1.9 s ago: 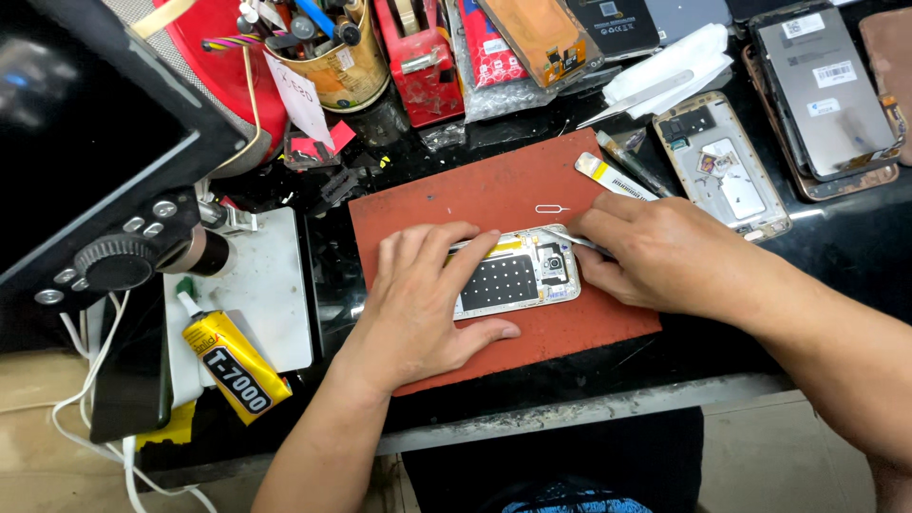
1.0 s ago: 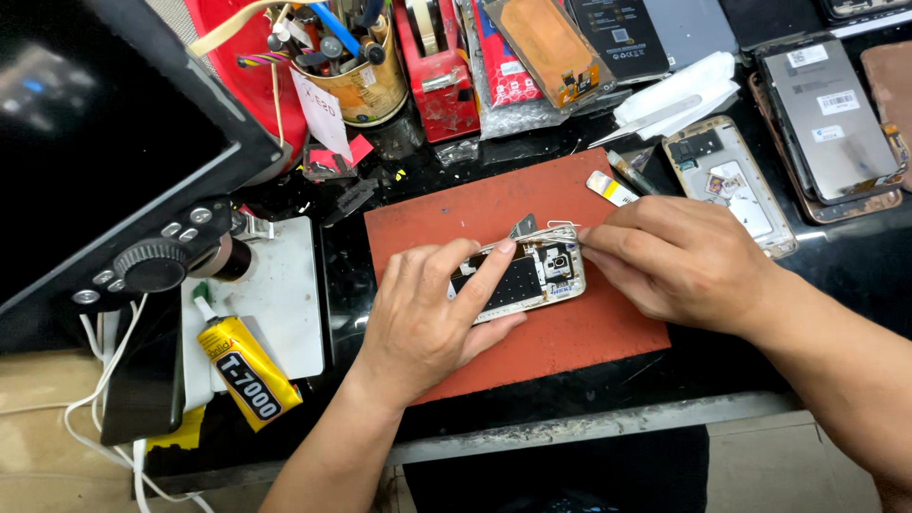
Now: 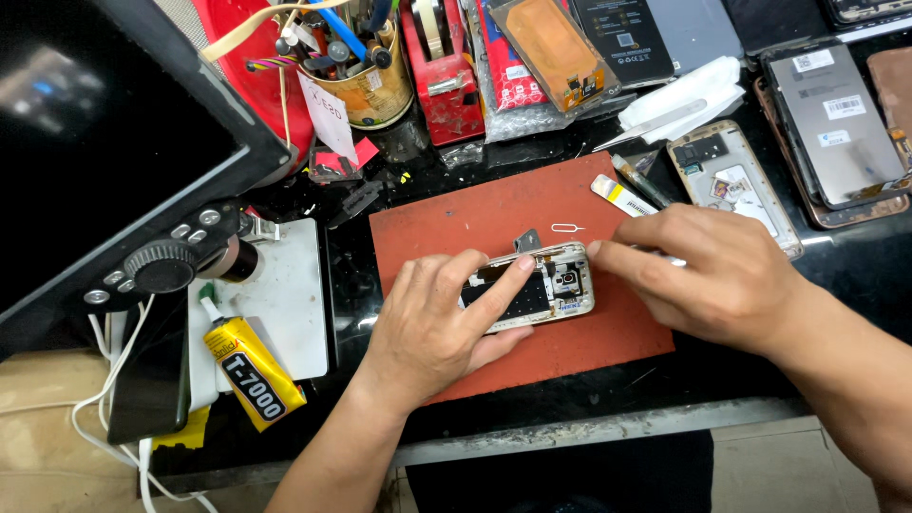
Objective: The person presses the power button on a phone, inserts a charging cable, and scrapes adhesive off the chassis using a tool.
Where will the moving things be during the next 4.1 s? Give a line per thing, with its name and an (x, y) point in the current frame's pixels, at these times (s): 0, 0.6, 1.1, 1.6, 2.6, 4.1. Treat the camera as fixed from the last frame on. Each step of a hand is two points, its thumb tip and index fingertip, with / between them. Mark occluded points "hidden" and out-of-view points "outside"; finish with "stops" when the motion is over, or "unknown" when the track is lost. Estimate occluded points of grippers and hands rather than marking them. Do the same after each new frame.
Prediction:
white phone chassis with black dotted panel: (522, 289) (522, 296) (519, 295) (515, 305) stops
metal tweezers: (673, 261) (574, 322) (569, 329) (575, 231) (560, 256) (563, 263)
left hand: (532, 323)/(526, 264) (539, 326)/(527, 276) (535, 327)/(534, 271) (516, 344)/(520, 279) stops
right hand: (625, 261)/(595, 248) (595, 275)/(573, 261) (576, 287)/(567, 268) (612, 242)/(576, 223) (595, 250)/(561, 243) (612, 280)/(582, 258)

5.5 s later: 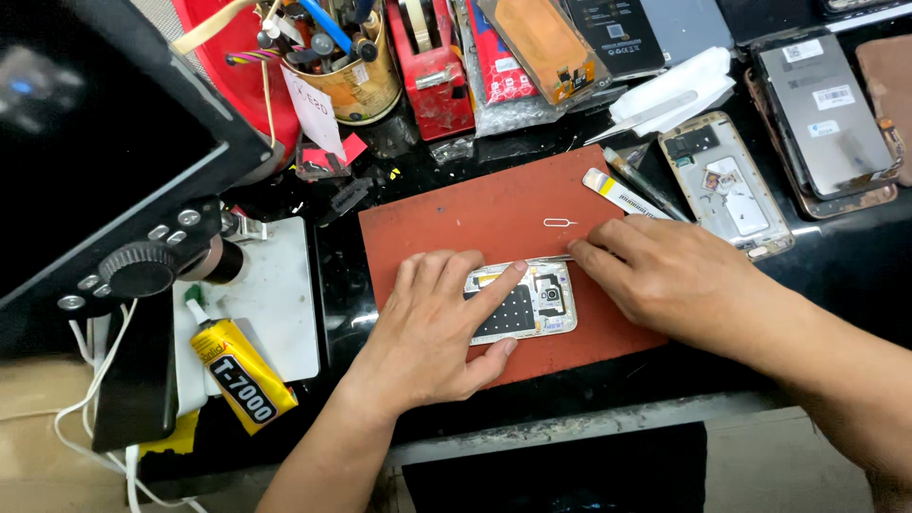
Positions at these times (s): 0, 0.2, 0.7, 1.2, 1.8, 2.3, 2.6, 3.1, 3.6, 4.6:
metal tweezers: (557, 258) (557, 258) (557, 258) (558, 257) (556, 257) (562, 224) (566, 226) (549, 260) (541, 259) (539, 262)
left hand: (510, 339)/(519, 264) (511, 341)/(519, 263) (511, 339)/(519, 263) (511, 338)/(519, 263) (511, 338)/(519, 263) (512, 338)/(521, 262) (510, 340)/(520, 264) (508, 341)/(515, 264) (517, 340)/(511, 267) (527, 350)/(502, 278)
right hand: (601, 268)/(578, 249) (601, 267)/(578, 252) (601, 265)/(576, 249) (602, 264)/(580, 252) (600, 261)/(577, 251) (603, 227)/(584, 216) (613, 231)/(590, 215) (580, 257)/(571, 255) (577, 262)/(563, 254) (556, 267)/(551, 247)

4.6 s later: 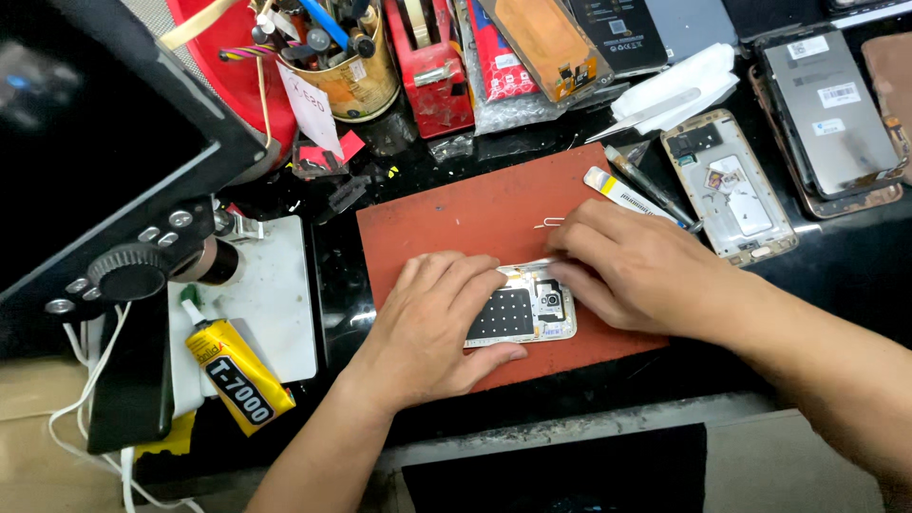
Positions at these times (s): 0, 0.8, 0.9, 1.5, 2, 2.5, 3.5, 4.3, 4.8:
metal tweezers: (539, 264) (552, 289) (551, 292) (536, 254) (538, 256) (541, 258) (545, 268) stops
right hand: (557, 269)/(552, 249) (552, 273)/(548, 268) (557, 275)/(547, 272) (567, 254)/(538, 238) (564, 260)/(532, 242) (559, 259)/(546, 248) (580, 268)/(565, 261) (587, 287)/(561, 264) (583, 282)/(562, 265)

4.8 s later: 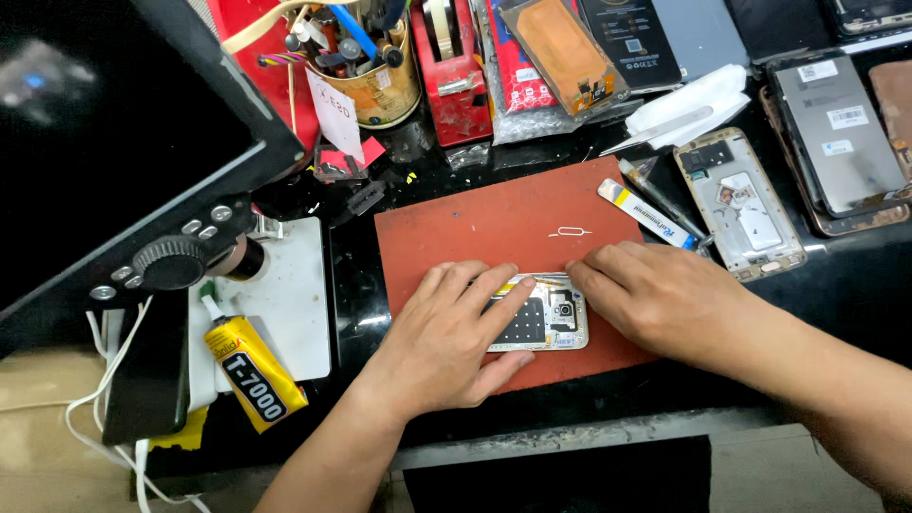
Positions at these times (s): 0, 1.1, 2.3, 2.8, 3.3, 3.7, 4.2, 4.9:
white phone chassis with black dotted panel: (517, 312) (517, 314) (520, 312) (522, 315) (521, 314) (521, 315) (513, 304) (508, 295)
metal tweezers: (556, 275) (625, 244) (625, 244) (625, 244) (625, 244) (625, 244) (594, 231) (581, 242)
folded white tissue: (688, 107) (678, 113) hidden hidden (762, 88) (686, 122) stops
left hand: (530, 353)/(530, 283) (529, 354)/(531, 281) (528, 355)/(529, 283) (530, 353)/(529, 281) (535, 354)/(534, 285) (535, 356)/(531, 285) (528, 342)/(517, 273) (522, 332)/(505, 261)
right hand: (596, 289)/(576, 272) (717, 102)/(705, 83) unknown

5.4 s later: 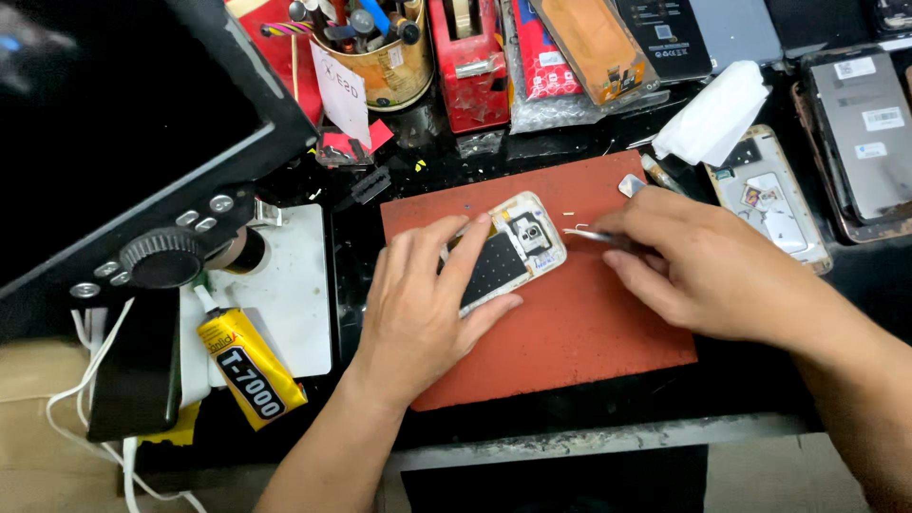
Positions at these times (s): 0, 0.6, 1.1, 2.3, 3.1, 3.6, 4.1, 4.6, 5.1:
white phone chassis with black dotted panel: (496, 256) (510, 216) (572, 290) (564, 291) (569, 292) stops
metal tweezers: (601, 238) (607, 263) (624, 242) hidden hidden hidden (592, 232) (578, 249) (592, 233)
left hand: (518, 296)/(482, 220) (489, 258)/(447, 191) (481, 267)/(479, 222) (543, 323)/(534, 264) stops
right hand: (612, 262)/(588, 243) (562, 271)/(547, 265) (633, 261)/(635, 261) (604, 260)/(606, 265) (606, 250)/(618, 265) (599, 258)/(603, 261) (602, 254)/(613, 256) (611, 253)/(592, 239) (610, 254)/(602, 229)

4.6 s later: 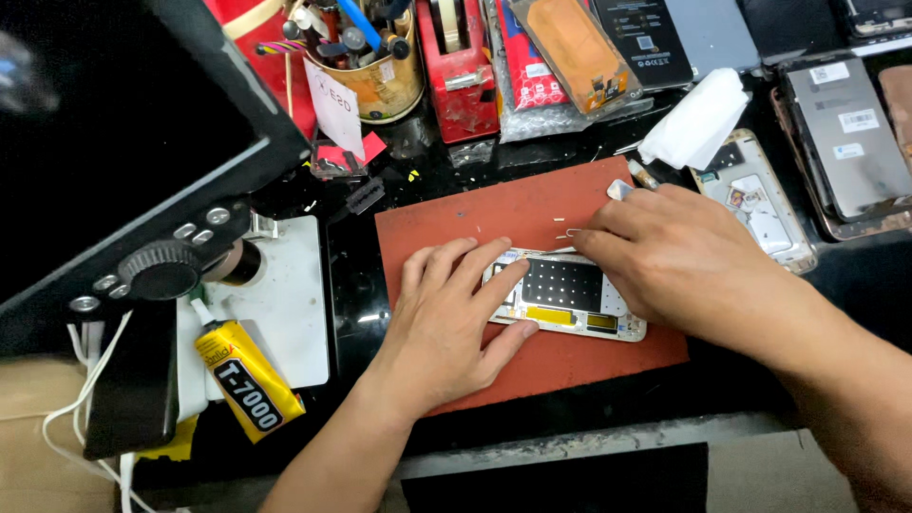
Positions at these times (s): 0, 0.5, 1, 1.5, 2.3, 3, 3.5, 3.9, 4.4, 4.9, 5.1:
metal tweezers: (564, 251) (577, 234) (564, 273) (569, 273) (581, 277) (577, 274) (564, 266) (555, 258) (553, 262) (558, 253) (557, 266)
left hand: (532, 327)/(522, 267) (533, 327)/(526, 263) (530, 332)/(518, 267) (529, 333)/(518, 268) (530, 331)/(523, 267) (528, 331)/(519, 266) (528, 331)/(519, 265) (530, 330)/(518, 266) (528, 331)/(517, 264) (533, 334)/(506, 250) (537, 335)/(504, 248)
right hand: (597, 253)/(578, 241) (596, 254)/(587, 230) (575, 292)/(576, 266) (585, 290)/(578, 267) (577, 285)/(581, 266) (579, 285)/(581, 261) (572, 281)/(572, 254) (569, 273)/(572, 255) (575, 272)/(586, 258) (575, 272)/(580, 256) (568, 282)/(578, 267)

